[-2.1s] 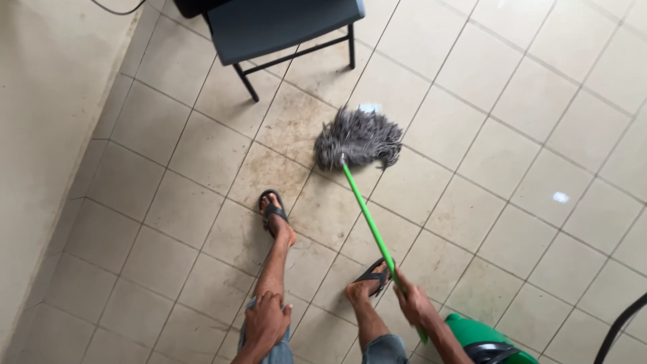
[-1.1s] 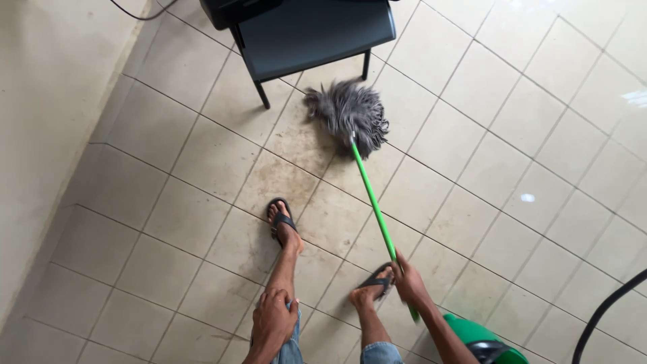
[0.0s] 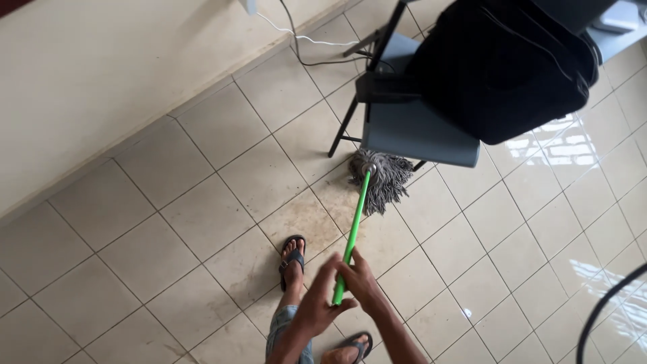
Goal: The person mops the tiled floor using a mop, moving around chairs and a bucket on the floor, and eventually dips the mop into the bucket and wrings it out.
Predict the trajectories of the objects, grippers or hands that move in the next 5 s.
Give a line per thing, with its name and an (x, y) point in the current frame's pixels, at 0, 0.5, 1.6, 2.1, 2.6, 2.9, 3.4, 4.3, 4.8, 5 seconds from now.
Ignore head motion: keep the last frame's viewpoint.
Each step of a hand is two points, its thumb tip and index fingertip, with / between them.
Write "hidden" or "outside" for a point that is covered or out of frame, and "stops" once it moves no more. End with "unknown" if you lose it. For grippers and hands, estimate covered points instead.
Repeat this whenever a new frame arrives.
mop with green handle and grey head: (364, 194) (365, 184) (413, 152) (407, 157) (385, 186) (364, 207) (405, 149) (431, 272) (431, 160) (431, 159)
blue-grey chair with black legs: (425, 106) (425, 106) (430, 91) (431, 87) (431, 123) stops
left hand: (356, 301)/(337, 257) (376, 234)/(362, 241) (421, 177)/(417, 190) (421, 184)/(418, 192) (425, 238)/(417, 246) (363, 331)/(371, 293) (308, 340)/(303, 321) (328, 354)/(312, 349) (330, 362)/(314, 358) (329, 363)/(314, 359)
right hand: (341, 262)/(345, 249) (411, 186)/(406, 188) (437, 129)/(458, 138) (449, 111)/(467, 121) (393, 226)/(377, 230) (365, 280)/(361, 269) (402, 191)/(394, 200) outside/(460, 356) (431, 207)/(427, 202) (441, 225)/(438, 218)

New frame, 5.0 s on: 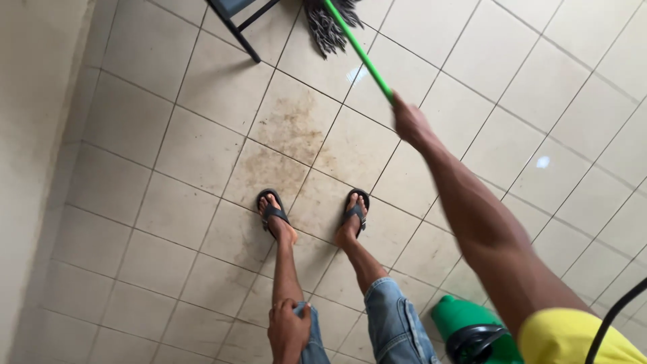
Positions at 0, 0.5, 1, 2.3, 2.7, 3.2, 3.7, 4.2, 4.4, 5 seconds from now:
mop with green handle and grey head: (344, 28) (417, 144) (328, 54) (190, 75) (191, 13) (104, 108) (54, 119) (151, 5) (154, 4) (126, 10)
blue-grey chair with black legs: (235, 12) (235, 12) (235, 12) (235, 12) (235, 12) (235, 12) (235, 12) (235, 12) (235, 12) outside
left hand: (308, 305)/(295, 305) (293, 297)/(282, 296) (267, 285)/(260, 281) (230, 130)/(229, 126) (219, 97)/(226, 94) (139, 197)/(155, 187) (111, 155)/(128, 154) (187, 82)/(186, 69) (159, 82)/(166, 70) (131, 93)/(143, 85)
right hand: (395, 106)/(392, 99) (481, 239)/(483, 223) (375, 125)/(374, 141) (238, 143)/(238, 129) (216, 97)/(222, 90) (146, 198)/(155, 169) (108, 165)/(112, 160) (158, 92)/(170, 81) (209, 94)/(209, 95) outside

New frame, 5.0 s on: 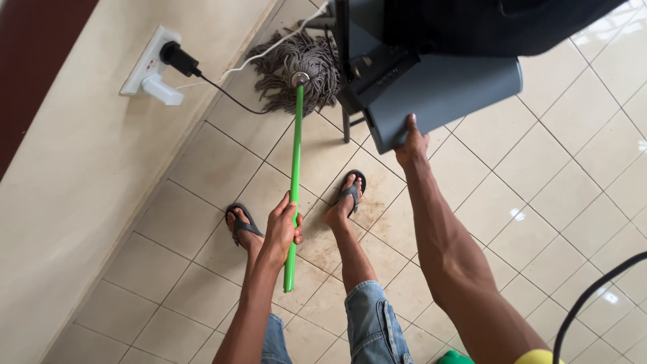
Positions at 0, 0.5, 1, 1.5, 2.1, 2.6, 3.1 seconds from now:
mop with green handle and grey head: (298, 131) (289, 142) (262, 145) (261, 151) (288, 208) (436, 241) (509, 195)
blue-grey chair with black legs: (430, 76) (423, 100) (415, 113) stops
left hand: (294, 204)/(293, 188) (287, 219)/(284, 205) (270, 207)/(275, 200) (265, 221)/(266, 208) (317, 272)/(300, 256) (442, 288)/(427, 273) (519, 245)/(512, 231)
right hand: (411, 117)/(414, 118) (414, 151)/(420, 150) (368, 197)/(363, 196) (263, 243)/(261, 229) (330, 304)/(320, 292) (473, 324)/(461, 313) (490, 256)/(483, 250)

